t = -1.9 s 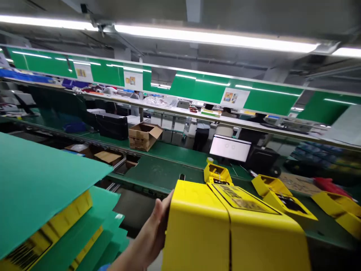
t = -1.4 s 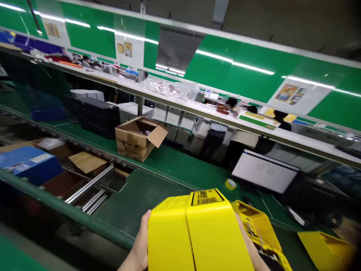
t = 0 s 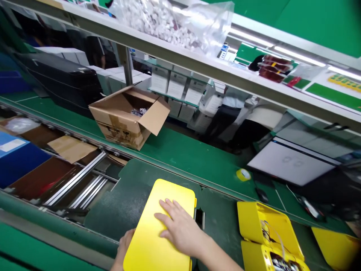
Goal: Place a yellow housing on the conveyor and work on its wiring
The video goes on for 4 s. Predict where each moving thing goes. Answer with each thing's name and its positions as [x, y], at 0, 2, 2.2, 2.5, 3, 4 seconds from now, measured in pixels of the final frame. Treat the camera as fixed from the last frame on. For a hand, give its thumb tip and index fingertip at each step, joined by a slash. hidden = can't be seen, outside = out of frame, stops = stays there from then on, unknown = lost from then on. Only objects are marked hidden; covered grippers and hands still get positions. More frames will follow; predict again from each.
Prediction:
yellow plastic housing with hinged lid: [161, 226] [164, 220] [167, 214] [168, 206] [166, 212] [162, 213]
right hand: [161, 234]/[157, 213] [206, 240]/[186, 232] [212, 221]/[195, 208] [211, 198]/[195, 189] [203, 192]/[191, 187] [178, 211]/[173, 212]

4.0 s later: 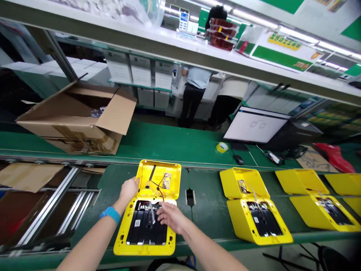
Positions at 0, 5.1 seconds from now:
right hand: [162, 203]/[160, 204] [320, 166]/[317, 167]

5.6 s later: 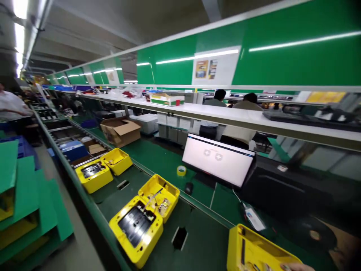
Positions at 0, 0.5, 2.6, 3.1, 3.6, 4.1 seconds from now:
small blue connector piece: outside [54, 238] hidden [86, 154] [91, 155] [90, 154]

